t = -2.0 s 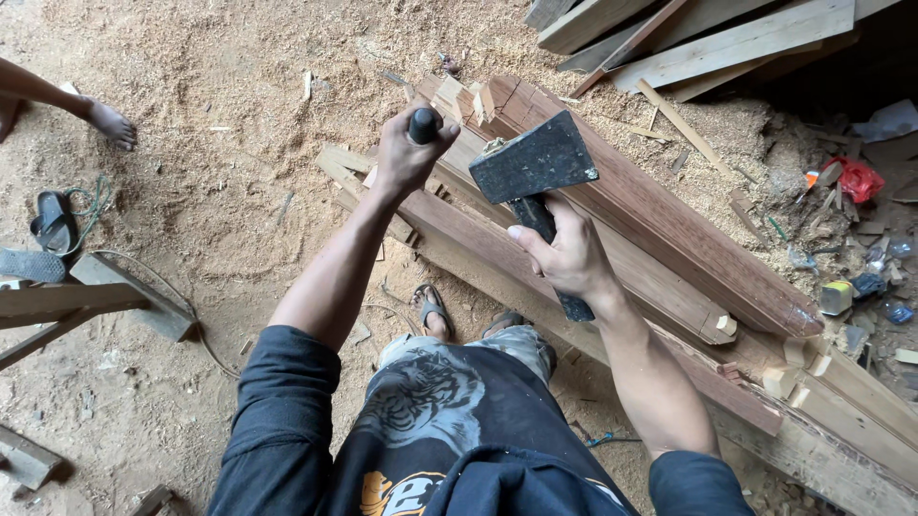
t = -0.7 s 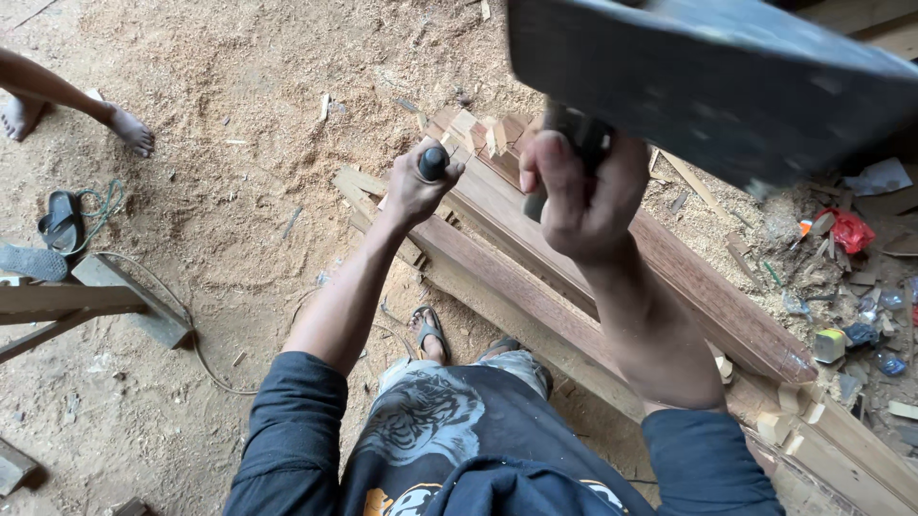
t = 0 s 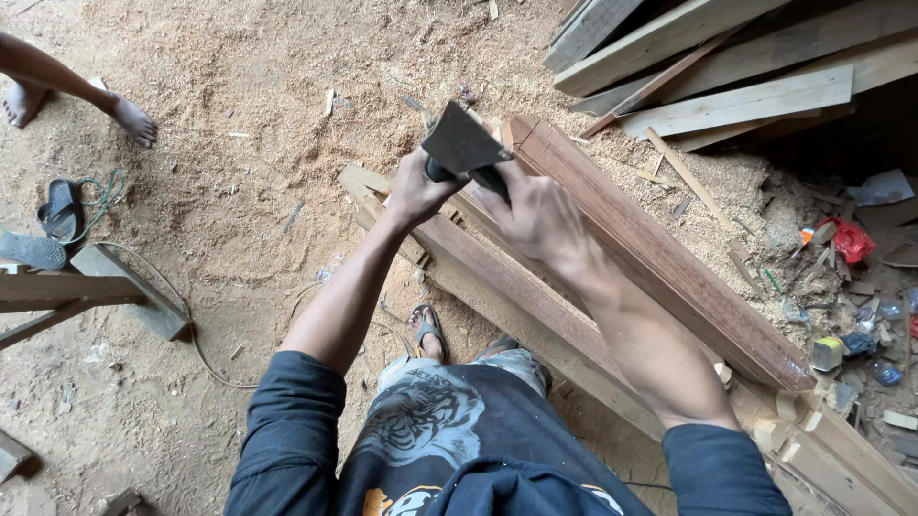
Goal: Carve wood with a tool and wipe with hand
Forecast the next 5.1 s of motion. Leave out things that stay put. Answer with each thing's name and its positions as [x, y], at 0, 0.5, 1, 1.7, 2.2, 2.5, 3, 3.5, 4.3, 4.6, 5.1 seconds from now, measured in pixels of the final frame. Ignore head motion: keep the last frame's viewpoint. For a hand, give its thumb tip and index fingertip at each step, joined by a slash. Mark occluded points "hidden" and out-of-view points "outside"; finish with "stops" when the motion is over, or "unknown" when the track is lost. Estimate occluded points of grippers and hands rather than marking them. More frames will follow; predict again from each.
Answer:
hatchet with black handle: [468, 148] [457, 151] [472, 147] [581, 121] [477, 158] [494, 144] [592, 163] [608, 239] [718, 382] [756, 433] [838, 482]
chisel with black wrapped handle: [438, 171] [433, 175] [435, 176] [439, 177] [438, 183] [436, 182] [437, 128] [557, 234] [672, 370] [713, 415] [805, 445]
reddish wooden beam: [552, 312] [552, 312] [552, 312] [552, 312] [552, 312] [552, 312] [552, 312] [552, 312] [672, 414] [672, 427] [691, 432]
left hand: [471, 181]/[453, 168] [470, 181]/[455, 171] [469, 177]/[458, 173] [466, 184]/[455, 183] [463, 190]/[454, 188] [458, 195]/[451, 192] [460, 112]/[458, 128] [537, 238]/[537, 228] [610, 394]/[621, 371] [641, 444]/[679, 414] [667, 450]/[704, 421]
right hand: [480, 197]/[489, 174] [473, 199]/[485, 179] [481, 200]/[489, 171] [502, 167]/[504, 158] [472, 193]/[483, 174] [473, 182]/[486, 168] [540, 213]/[554, 197] [573, 268]/[582, 267] [683, 406]/[688, 405] [723, 450]/[726, 446] [802, 485]/[803, 481]

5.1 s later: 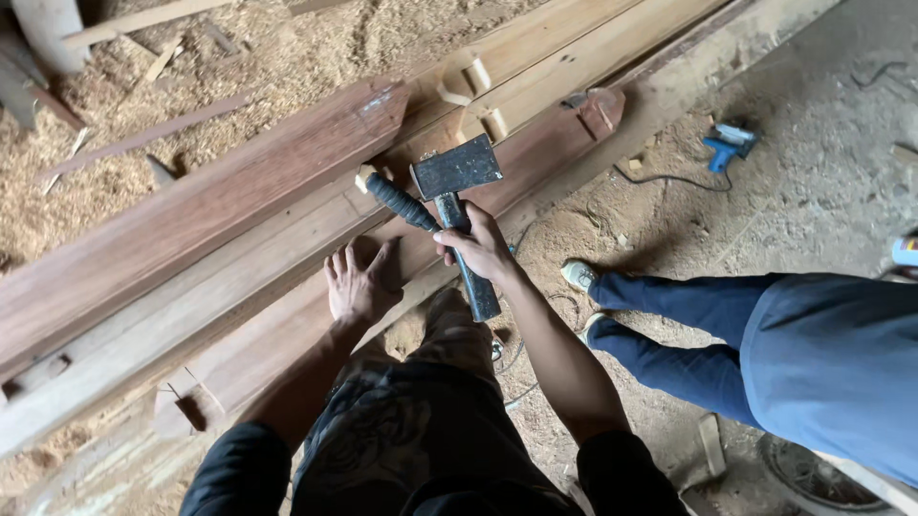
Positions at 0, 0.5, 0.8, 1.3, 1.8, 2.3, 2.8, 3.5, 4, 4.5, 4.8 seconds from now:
hatchet with black handle: [455, 186] [608, 83] [673, 51] [692, 47] [662, 22] [652, 31] [619, 23] [333, 126] [303, 157] [344, 197] [358, 235]
chisel with black wrapped handle: [402, 204] [563, 85] [633, 46] [656, 39] [623, 21] [612, 34] [577, 24] [293, 156] [263, 187] [307, 233] [325, 274]
reddish wooden beam: [402, 255] [526, 128] [594, 61] [624, 47] [618, 53] [614, 48] stops
reddish wooden beam: [179, 222] [179, 222] [179, 222] [179, 222] [179, 222] [179, 222] [179, 222] [165, 248] [155, 266] [234, 360] [238, 341]
left hand: [404, 298]/[392, 240] [515, 173]/[509, 116] [585, 108]/[577, 61] [598, 76]/[599, 37] [556, 137]/[568, 87] [555, 132]/[559, 83] [522, 115]/[514, 77] [238, 259]/[190, 198] [248, 274]/[238, 223] [313, 339]/[312, 283] [324, 311]/[306, 284]
right hand: [437, 235]/[441, 223] [580, 118]/[585, 114] [643, 78]/[647, 79] [666, 67]/[668, 72] [639, 53]/[644, 56] [627, 61]/[632, 62] [593, 58]/[598, 59] [332, 175]/[341, 167] [304, 215]/[316, 207] [350, 252]/[356, 242] [366, 286]/[372, 278]

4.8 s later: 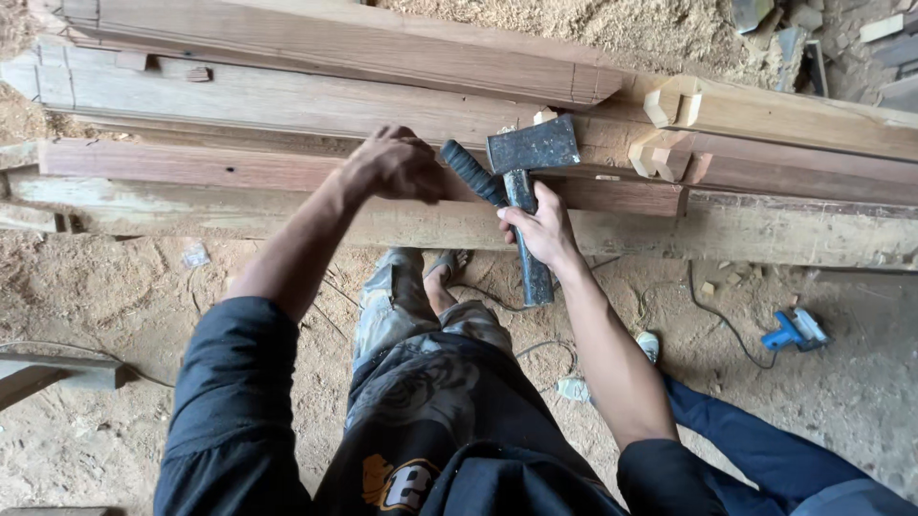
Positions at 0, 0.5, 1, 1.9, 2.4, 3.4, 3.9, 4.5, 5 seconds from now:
hatchet with black handle: [528, 163] [463, 160] [395, 171] [692, 200] [694, 205] [854, 232] [896, 238] [711, 207] [721, 233]
chisel with black wrapped handle: [473, 175] [409, 169] [338, 188] [589, 166] [609, 175] [614, 188] [616, 192] [608, 190] [609, 207]
reddish wooden beam: [359, 175] [366, 191] [300, 214] [313, 199] stops
left hand: [442, 206]/[437, 174] [412, 230]/[405, 207] [349, 229]/[347, 211] [629, 161]/[601, 172] [645, 182]/[626, 191] [632, 206]/[624, 204] [631, 209]/[623, 210] [637, 208]/[628, 205] [637, 218]/[628, 210]
right hand: [499, 210]/[507, 208] [436, 206]/[448, 202] [371, 216]/[385, 211] [628, 244]/[657, 235] [636, 253]/[652, 233] [765, 285]/[764, 279] [796, 287]/[784, 287] [713, 268]/[716, 252] [724, 274]/[730, 271]

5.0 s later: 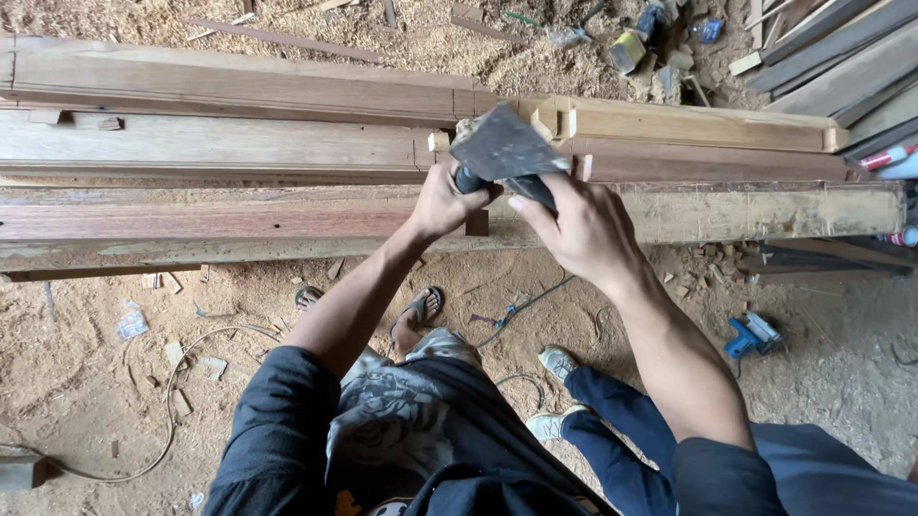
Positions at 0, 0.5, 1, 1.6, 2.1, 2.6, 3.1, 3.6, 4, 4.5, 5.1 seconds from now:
hatchet with black handle: [509, 151] [525, 131] [549, 128] [639, 139] [491, 181] [503, 178] [468, 109] [30, 112] outside outside outside
chisel with black wrapped handle: [468, 179] [474, 179] [478, 181] [475, 184] [467, 197] [473, 211] [347, 136] outside outside outside outside
left hand: [495, 186]/[485, 180] [499, 197]/[489, 192] [498, 201]/[490, 196] [494, 204]/[488, 199] [499, 193]/[492, 190] [486, 218]/[480, 209] [379, 121]/[363, 129] outside outside outside outside
right hand: [518, 184]/[536, 189] [536, 181]/[548, 176] [543, 183]/[552, 192] [556, 180]/[556, 192] [504, 208]/[518, 215] [507, 213]/[518, 206] [454, 169]/[465, 173] [61, 180]/[72, 165] outside outside outside

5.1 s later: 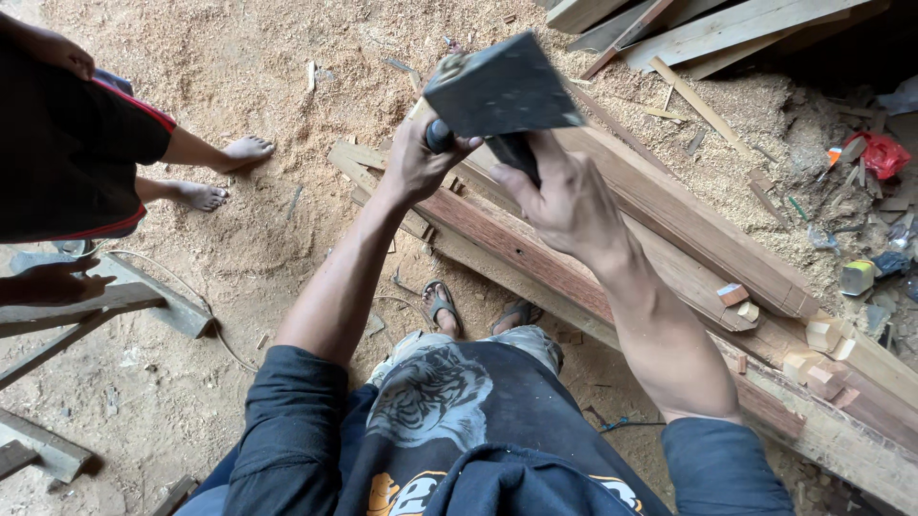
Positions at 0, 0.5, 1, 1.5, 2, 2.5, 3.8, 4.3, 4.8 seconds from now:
hatchet with black handle: [502, 97] [452, 113] [442, 122] [460, 110] [462, 89] [499, 82] [853, 345] [862, 416] [905, 448]
chisel with black wrapped handle: [439, 136] [434, 145] [433, 156] [441, 160] [439, 153] [413, 139] [804, 337] [822, 394] [875, 421]
reddish wooden beam: [574, 287] [574, 287] [574, 287] [574, 287] [574, 287] [574, 287] [599, 315] [685, 348] [760, 375]
left hand: [478, 138]/[456, 138] [476, 144]/[452, 148] [472, 155]/[457, 152] [472, 163]/[456, 165] [474, 164]/[459, 162] [452, 149]/[440, 150] [649, 364]/[639, 326] [696, 393]/[743, 355] [762, 411]/[804, 380]
right hand: [498, 166]/[505, 152] [490, 161]/[500, 146] [475, 174]/[479, 147] [483, 163]/[485, 133] [476, 158]/[482, 135] [481, 163]/[492, 145] [815, 363]/[808, 365] [825, 421]/[818, 424] [870, 446]/[866, 449]

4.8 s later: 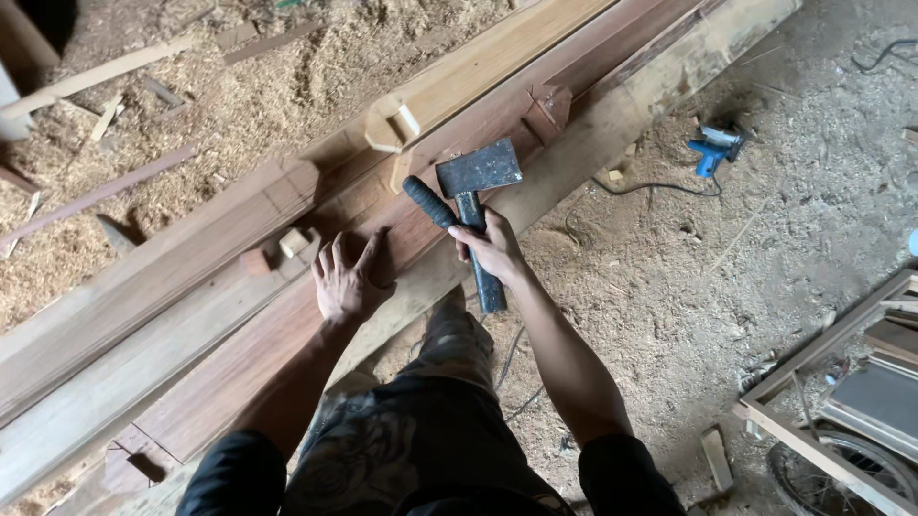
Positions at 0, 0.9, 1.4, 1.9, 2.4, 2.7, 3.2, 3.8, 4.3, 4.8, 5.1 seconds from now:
hatchet with black handle: [475, 186] [644, 43] [640, 48] [637, 54] [637, 57] [633, 59] [497, 67] [257, 224] [221, 245] [292, 250] [339, 257]
chisel with black wrapped handle: [430, 204] [605, 43] [602, 49] [598, 55] [596, 57] [593, 60] [454, 86] [226, 253] [189, 275] [261, 290] [311, 293]
reddish wooden beam: [344, 287] [510, 48] [537, 35] [529, 49] [529, 47] [523, 43] stops
pale brown wooden beam: [143, 287] [143, 287] [143, 287] [143, 287] [143, 287] [143, 287] [143, 287] [74, 324] [82, 348] [167, 411] [212, 403]
left hand: [395, 291]/[380, 229] [547, 70]/[549, 6] [572, 54]/[566, 12] [536, 73]/[525, 18] [537, 85]/[512, 26] [526, 90]/[507, 33] [378, 204]/[350, 171] [166, 331]/[103, 284] [177, 343]/[165, 273] [244, 384]/[249, 317] [288, 386]/[280, 332]
right hand: [452, 228]/[459, 228] [610, 64]/[616, 75] [609, 74]/[615, 86] [605, 72]/[609, 90] [600, 81]/[601, 97] [598, 81]/[599, 100] [470, 109]/[481, 114] [251, 269]/[266, 268] [213, 292]/[233, 292] [287, 304]/[308, 309] [337, 313]/[358, 316]

